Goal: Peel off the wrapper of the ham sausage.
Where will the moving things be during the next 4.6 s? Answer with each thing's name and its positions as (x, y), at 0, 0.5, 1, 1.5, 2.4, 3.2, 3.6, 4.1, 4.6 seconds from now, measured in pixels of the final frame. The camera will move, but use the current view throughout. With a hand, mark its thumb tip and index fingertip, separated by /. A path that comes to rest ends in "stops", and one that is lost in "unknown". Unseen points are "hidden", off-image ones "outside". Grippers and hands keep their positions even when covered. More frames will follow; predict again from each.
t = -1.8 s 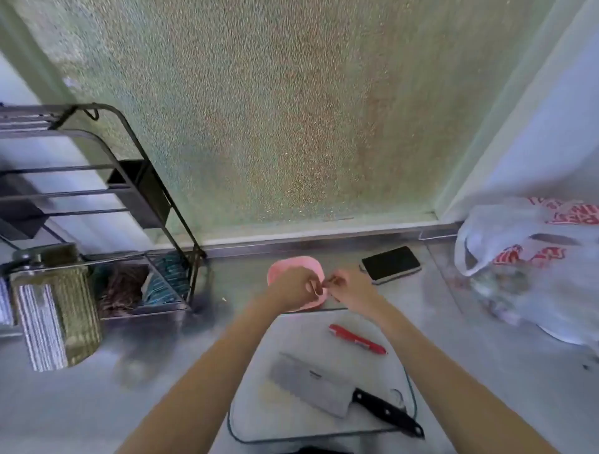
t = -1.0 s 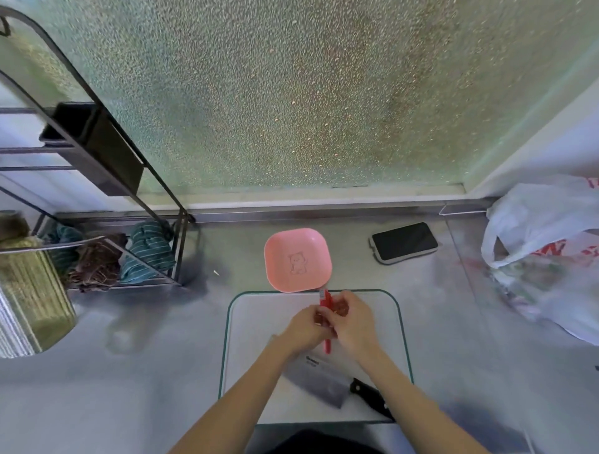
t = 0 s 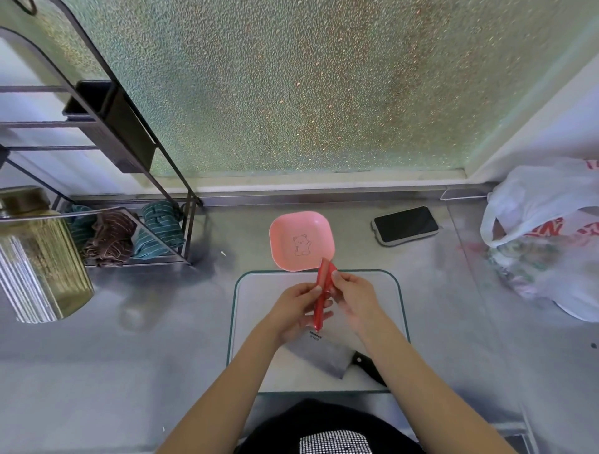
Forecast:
ham sausage: (321, 294) (313, 288) (316, 282) (313, 286) (324, 277) (342, 228) (329, 233) (310, 242) (293, 251)
red sausage wrapper: (322, 294) (313, 290) (317, 283) (315, 286) (326, 275) (336, 261) (329, 265) (323, 275) (317, 288)
left hand: (321, 290)/(331, 293) (322, 270)/(326, 276) (322, 255)/(331, 271) (321, 259)/(327, 266) (340, 244)/(346, 266) (329, 244)/(336, 266) (345, 251)/(336, 263) (319, 241)/(325, 253) (304, 243)/(311, 256)
right hand: (331, 275)/(327, 278) (335, 263)/(329, 272) (333, 265)/(335, 275) (335, 268)/(334, 277) (343, 257)/(339, 266) (343, 274)/(336, 280) (336, 270)/(334, 284) (328, 277)/(329, 292) (331, 297)/(337, 314)

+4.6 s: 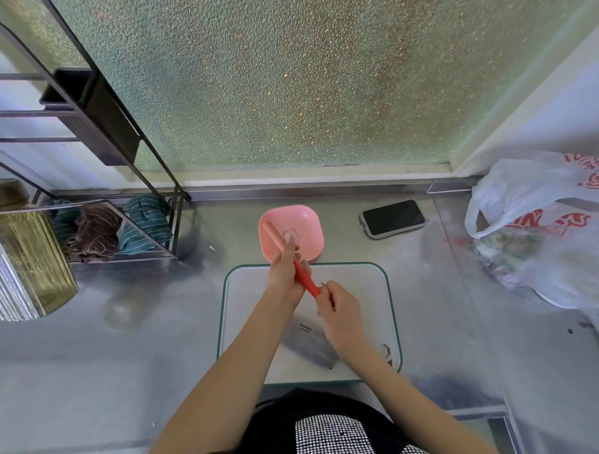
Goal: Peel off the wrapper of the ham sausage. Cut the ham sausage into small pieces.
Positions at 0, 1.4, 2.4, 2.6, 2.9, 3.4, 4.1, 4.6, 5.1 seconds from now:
ham sausage: (282, 243) (307, 259) (354, 287) (355, 293) (363, 311) (371, 317) (369, 306) (309, 293) (290, 295)
red sausage wrapper: (306, 280) (328, 298) outside outside (413, 450) (387, 430) (387, 430) hidden hidden
left hand: (294, 236)/(301, 248) (307, 270)/(309, 278) (353, 297)/(350, 296) (353, 304)/(350, 302) (360, 320)/(356, 322) (367, 327)/(366, 329) (361, 325)/(361, 310) (293, 300)/(295, 292) (275, 297)/(276, 290)
right hand: (320, 289)/(326, 305) (350, 299)/(345, 305) outside outside outside outside (404, 322)/(404, 310) (328, 285)/(330, 280) (313, 367)/(329, 315)

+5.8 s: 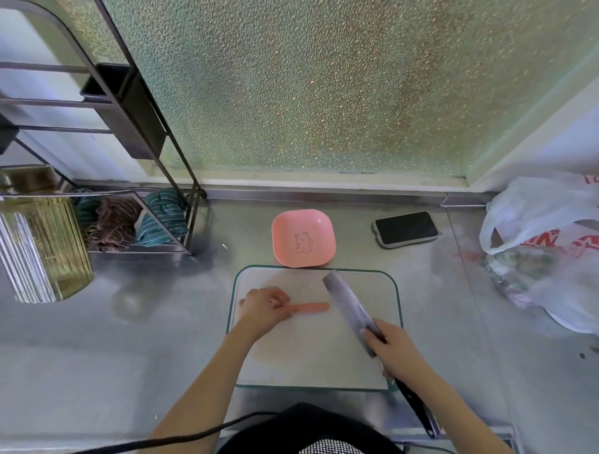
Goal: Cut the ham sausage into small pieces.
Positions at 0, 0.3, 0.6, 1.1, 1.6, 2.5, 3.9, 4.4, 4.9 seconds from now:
ham sausage: (305, 308) (317, 317) (325, 316) (336, 315) (337, 313) (339, 312) (330, 315) stops
cleaver with black handle: (362, 325) (347, 315) (347, 320) (338, 318) (339, 318) (342, 315) (346, 311) (336, 315) (335, 314)
left hand: (301, 310)/(290, 306) (323, 313)/(311, 314) (330, 324)/(333, 309) (319, 340)/(340, 310) (324, 334)/(339, 311) (324, 332)/(339, 311) (318, 331)/(330, 311) (319, 336)/(331, 313) (318, 334)/(328, 317)
right hand: (363, 330)/(370, 344) (350, 325)/(352, 341) (350, 330)/(348, 336) (344, 348)/(350, 340) (347, 325)/(350, 322) (350, 318)/(349, 304) (354, 318)/(353, 330) (346, 325)/(348, 326) (344, 324)/(347, 324)

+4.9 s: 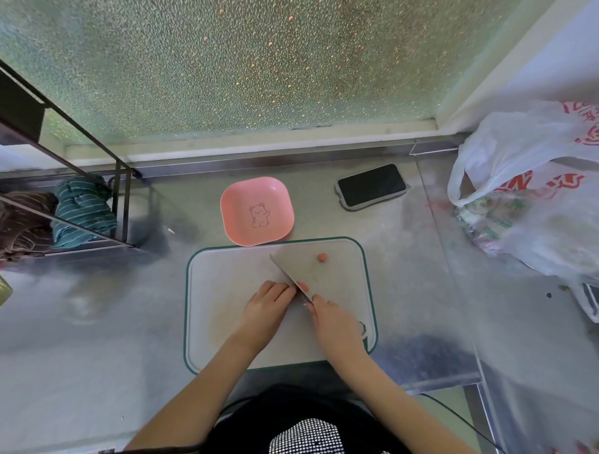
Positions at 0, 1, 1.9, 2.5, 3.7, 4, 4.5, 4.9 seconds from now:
ham sausage: (299, 288) (290, 290) (289, 291) (288, 292) (281, 297) (287, 290) stops
cleaver with black handle: (300, 289) (294, 294) (307, 287) (292, 297) (293, 296) (291, 297) (290, 297) (301, 293)
left hand: (285, 312)/(292, 293) (279, 317)/(288, 294) (277, 305)/(287, 292) (277, 312)/(283, 295) (273, 311)/(279, 294) (275, 318)/(282, 295) (274, 309)/(281, 293) (281, 304)/(283, 290)
right hand: (308, 300)/(313, 298) (300, 307)/(305, 306) (313, 296)/(320, 293) (298, 309)/(304, 309) (298, 307)/(304, 315) (296, 308)/(302, 312) (297, 305)/(302, 306) (307, 304)/(310, 311)

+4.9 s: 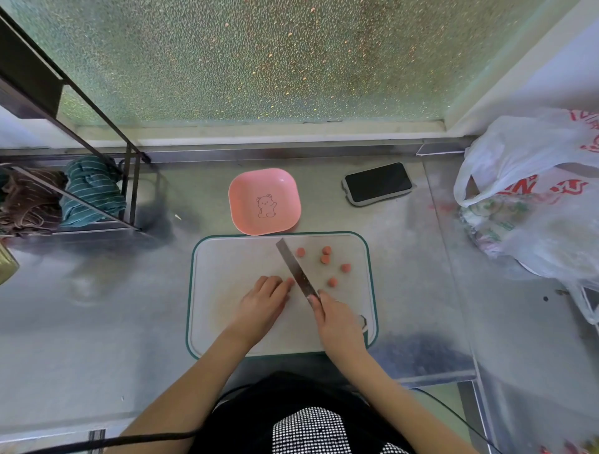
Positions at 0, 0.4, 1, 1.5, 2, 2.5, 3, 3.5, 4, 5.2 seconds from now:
cleaver with black handle: (305, 284) (297, 288) (299, 284) (295, 287) (292, 291) (300, 287) (295, 287) (303, 284) (294, 288) (312, 287)
left hand: (285, 294)/(287, 280) (281, 295)/(284, 285) (278, 300)/(282, 290) (278, 304)/(280, 294) (275, 308)/(281, 291) (275, 308)/(283, 290) (274, 303)/(280, 290) (280, 294)/(278, 285) (284, 297)/(280, 289) (300, 267)/(295, 259)
right hand: (312, 294)/(313, 302) (304, 298)/(308, 304) (306, 294)/(309, 300) (301, 297)/(307, 306) (298, 300)/(304, 301) (307, 295)/(313, 302) (301, 296)/(306, 306) (310, 295)/(312, 302) (300, 298)/(304, 304) (317, 282)/(315, 297)

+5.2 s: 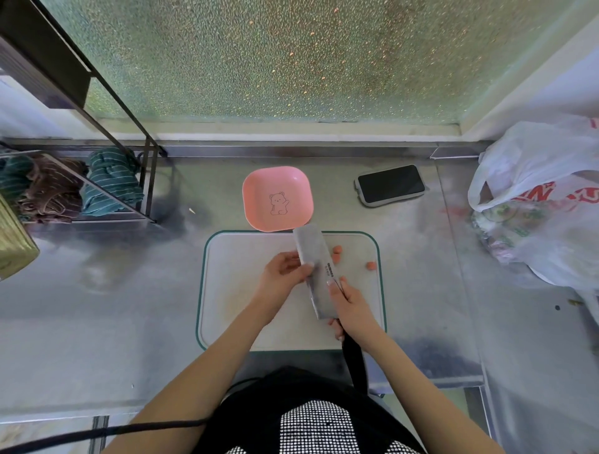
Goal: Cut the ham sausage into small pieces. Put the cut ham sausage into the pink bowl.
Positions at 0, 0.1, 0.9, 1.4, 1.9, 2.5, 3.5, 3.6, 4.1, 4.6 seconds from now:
cleaver with black handle: (322, 286) (321, 285) (315, 288) (314, 291) (331, 286) (398, 271) (339, 280) (337, 280) stops
left hand: (312, 264)/(306, 257) (314, 266)/(322, 259) (308, 281)/(322, 263) (299, 289)/(317, 263) (290, 282)/(302, 264) (278, 258)/(286, 242) (335, 276)/(326, 244) (329, 275)/(322, 249) (320, 267)/(317, 259) (324, 253)/(325, 257)
right hand: (328, 280)/(325, 295) (327, 278)/(323, 292) (321, 282)/(315, 296) (322, 288)/(322, 304) (339, 278)/(338, 295) (401, 273)/(395, 294) (342, 279)/(333, 293) stops

